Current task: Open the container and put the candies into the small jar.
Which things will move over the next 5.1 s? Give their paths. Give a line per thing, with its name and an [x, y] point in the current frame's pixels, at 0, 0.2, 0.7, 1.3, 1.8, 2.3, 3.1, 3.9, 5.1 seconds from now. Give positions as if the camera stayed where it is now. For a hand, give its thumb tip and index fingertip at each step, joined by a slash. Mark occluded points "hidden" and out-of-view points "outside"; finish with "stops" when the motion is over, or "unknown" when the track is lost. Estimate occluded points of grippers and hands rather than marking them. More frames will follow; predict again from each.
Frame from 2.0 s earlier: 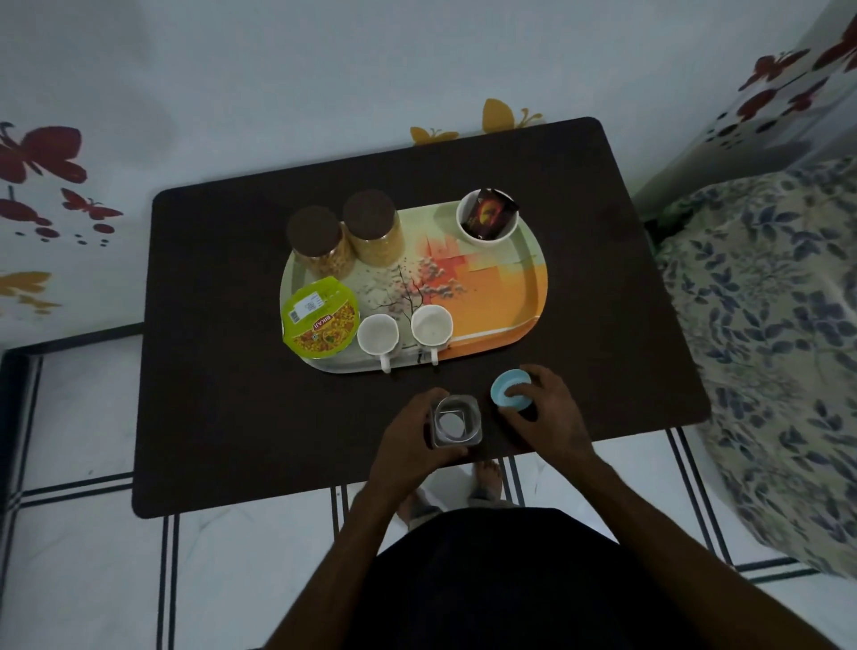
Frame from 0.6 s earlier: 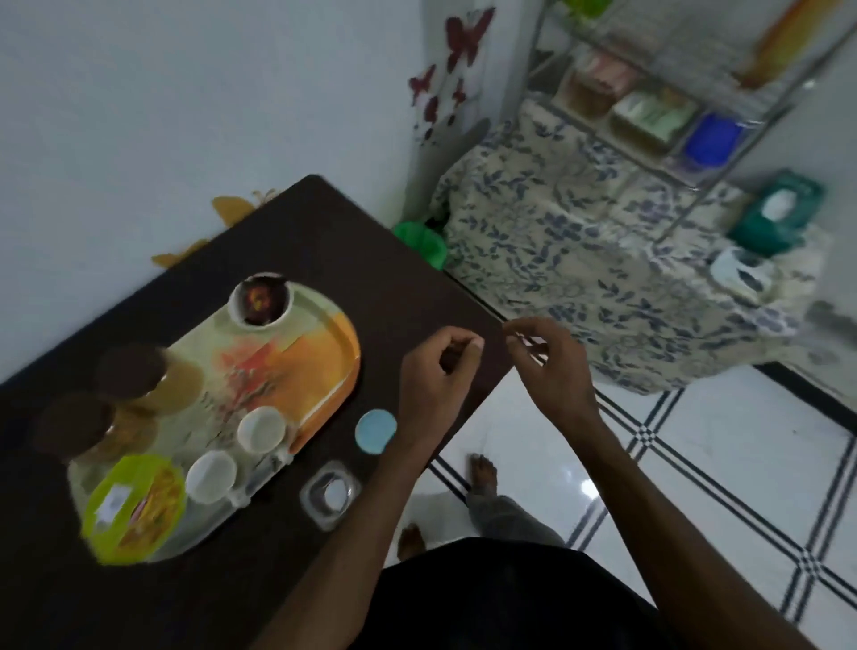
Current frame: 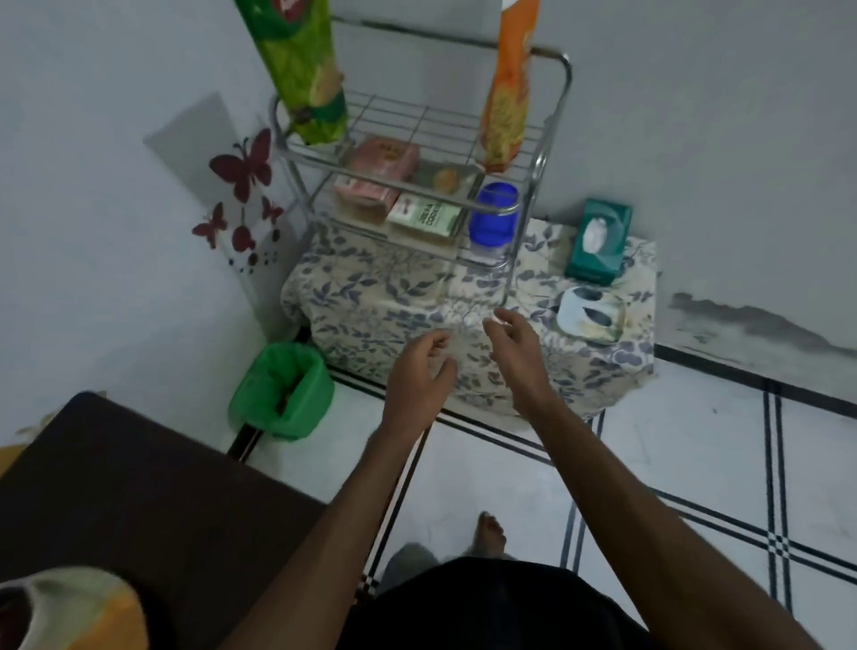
blue oval lid: [494, 213] [494, 213] [494, 213] [496, 210] [510, 274] [408, 404] outside outside outside
translucent oval container: [490, 233] [490, 233] [490, 233] [494, 222] [509, 282] [410, 411] outside outside outside
left hand: [450, 357]/[451, 334] [461, 307]/[454, 281] [458, 238]/[457, 219] [457, 243]/[453, 228] [476, 296]/[467, 299] [379, 410]/[360, 411] outside outside outside
right hand: [487, 318]/[491, 311] [501, 261]/[494, 273] [491, 235]/[486, 248] [484, 233]/[485, 236] [527, 307]/[539, 310] [466, 411]/[482, 408] outside outside outside

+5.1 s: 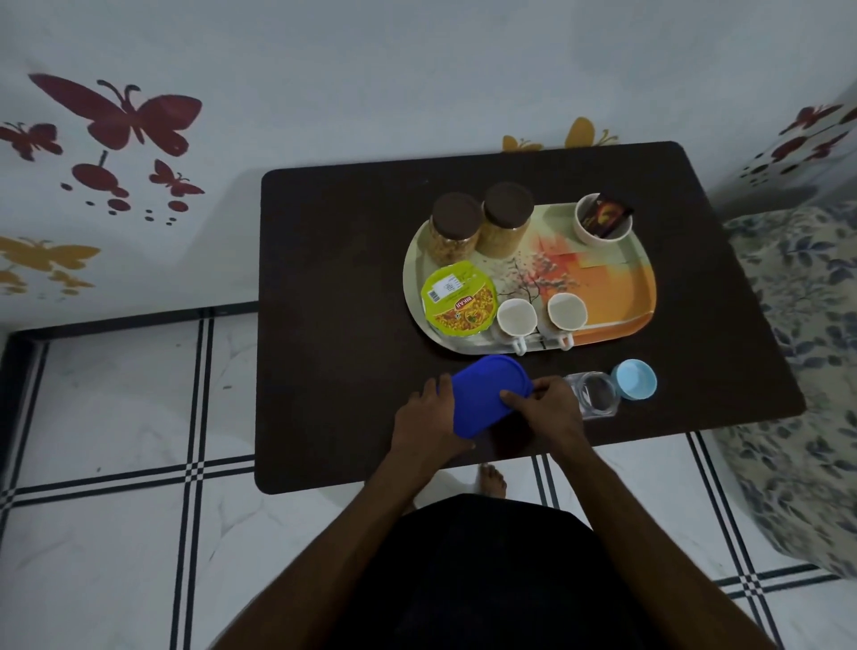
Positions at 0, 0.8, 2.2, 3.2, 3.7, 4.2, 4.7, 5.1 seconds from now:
translucent oval container: [487, 401] [488, 412] [483, 408] [485, 405] [492, 408] [500, 408] stops
left hand: [474, 442]/[445, 373] [483, 422]/[454, 373] [433, 377]/[443, 394] [451, 397]/[459, 407] [457, 403]/[460, 415] [462, 404]/[463, 417] stops
right hand: [499, 393]/[525, 390] [529, 356]/[523, 389] [511, 396]/[519, 385] [476, 402]/[477, 376] [498, 385]/[490, 379] [492, 415]/[485, 394] [500, 413]/[497, 391] [503, 408]/[498, 384]

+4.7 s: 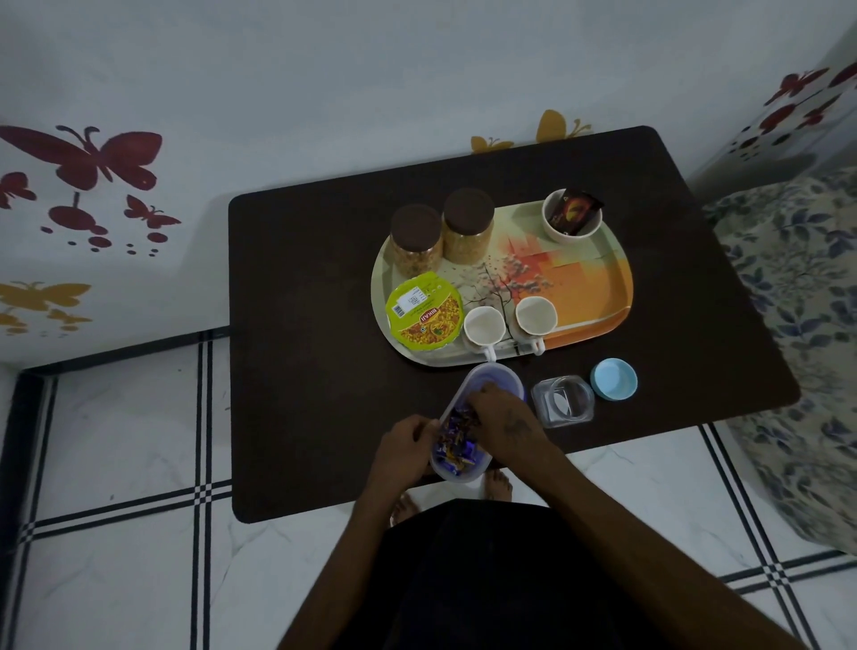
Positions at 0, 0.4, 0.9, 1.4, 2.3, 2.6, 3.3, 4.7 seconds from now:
bunch of purple and gold candies: hidden hidden [489, 392] [480, 408] [568, 396] [577, 400] [567, 402] [567, 402]
left hand: [434, 419]/[438, 433] [433, 419]/[437, 431] [444, 424]/[437, 449] [450, 424]/[449, 445] [427, 427]/[416, 454] [427, 427]/[416, 456] [429, 427]/[421, 457] [432, 426]/[433, 444]
right hand: [473, 425]/[471, 401] [476, 420]/[472, 394] [496, 393]/[487, 379] [478, 424]/[476, 391] [558, 386]/[551, 374] [568, 394]/[562, 386] [574, 368]/[582, 354] [461, 425]/[458, 395]

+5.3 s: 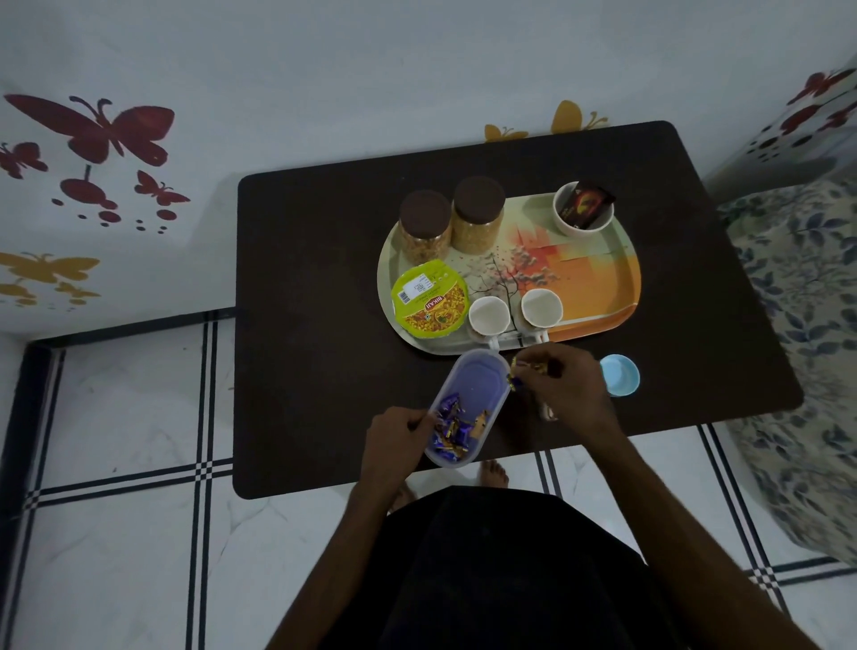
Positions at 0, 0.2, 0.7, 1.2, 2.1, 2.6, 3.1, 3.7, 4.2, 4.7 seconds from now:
bunch of purple and gold candies: [524, 373] [572, 375] [570, 384] [568, 392] [568, 392] [568, 392] hidden hidden hidden hidden
bunch of purple and gold candies: hidden hidden hidden hidden [451, 413] [466, 392] [576, 376] [575, 392] stops
left hand: [432, 414]/[428, 437] [430, 416]/[427, 440] [431, 414]/[425, 442] [431, 414]/[431, 430] [432, 413]/[437, 412] [430, 414]/[437, 416] [431, 413]/[435, 422] [431, 414]/[436, 410] stops
right hand: [519, 371]/[517, 360] [569, 370]/[571, 356] [516, 389]/[511, 372] [453, 432]/[450, 407] [456, 413]/[453, 388] [465, 398]/[462, 388] [571, 384]/[570, 367] [559, 399]/[556, 385] [458, 430]/[455, 390] [459, 417]/[454, 387]

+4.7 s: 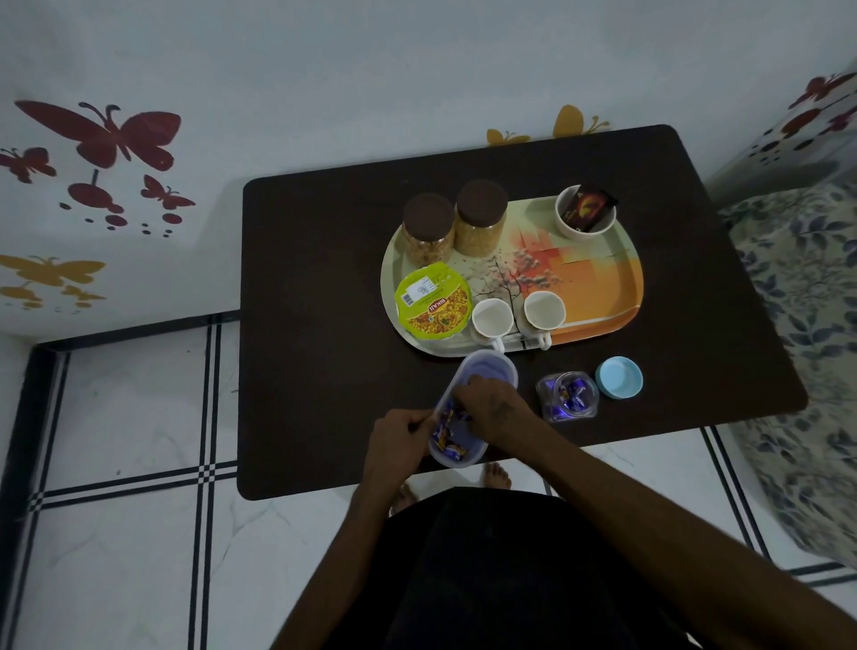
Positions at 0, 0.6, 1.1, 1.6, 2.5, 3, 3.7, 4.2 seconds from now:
translucent oval container: [473, 409] [474, 408] [471, 408] [473, 408] [475, 409] [475, 408] [471, 407] [394, 408]
bunch of purple and gold candies: [457, 414] [469, 404] [474, 386] [580, 382] [570, 388] [570, 388] hidden hidden
bunch of purple and gold candies: hidden hidden hidden hidden [456, 427] [452, 435] [583, 388] [569, 389]
left hand: [433, 416]/[439, 412] [437, 415]/[442, 412] [435, 415]/[441, 413] [435, 416]/[441, 420] [440, 415]/[447, 424] [436, 420]/[440, 433] [430, 425]/[438, 430] [362, 439]/[372, 427]
right hand: [462, 419]/[457, 389] [477, 417]/[464, 378] [474, 392]/[466, 380] [575, 386]/[575, 365] [464, 422]/[461, 393] [451, 437]/[455, 423] [577, 393]/[581, 379] [471, 422]/[497, 387]

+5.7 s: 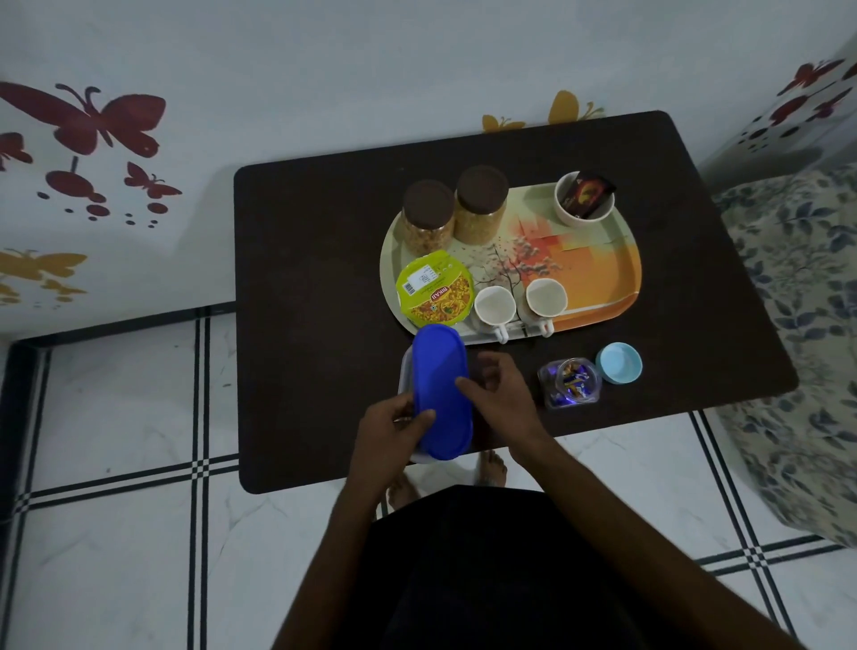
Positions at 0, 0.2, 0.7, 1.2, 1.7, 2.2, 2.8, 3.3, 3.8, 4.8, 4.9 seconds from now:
blue oval lid: [441, 390] [438, 393] [431, 395] [428, 401] [427, 400] [425, 402] [425, 402] [417, 418] [425, 417] stops
translucent oval container: [419, 398] [419, 400] [427, 402] [426, 405] [427, 404] [425, 406] [425, 406] [417, 422] [425, 421] stops
left hand: [427, 410]/[433, 412] [418, 409]/[427, 409] [398, 406]/[396, 383] [399, 422]/[396, 390] [402, 422]/[397, 386] [409, 433]/[418, 344] [406, 437]/[421, 344] [375, 424]/[371, 424] [371, 432]/[365, 429] [386, 418]/[375, 418] [386, 418]/[375, 416]
right hand: [458, 377]/[473, 357] [454, 392]/[461, 377] [447, 401]/[460, 385] [446, 407]/[459, 356] [446, 409]/[440, 339] [436, 440]/[435, 339] [437, 442]/[435, 339] [460, 388]/[469, 367] [470, 402]/[482, 397] [431, 393]/[436, 399] [432, 394]/[437, 400]

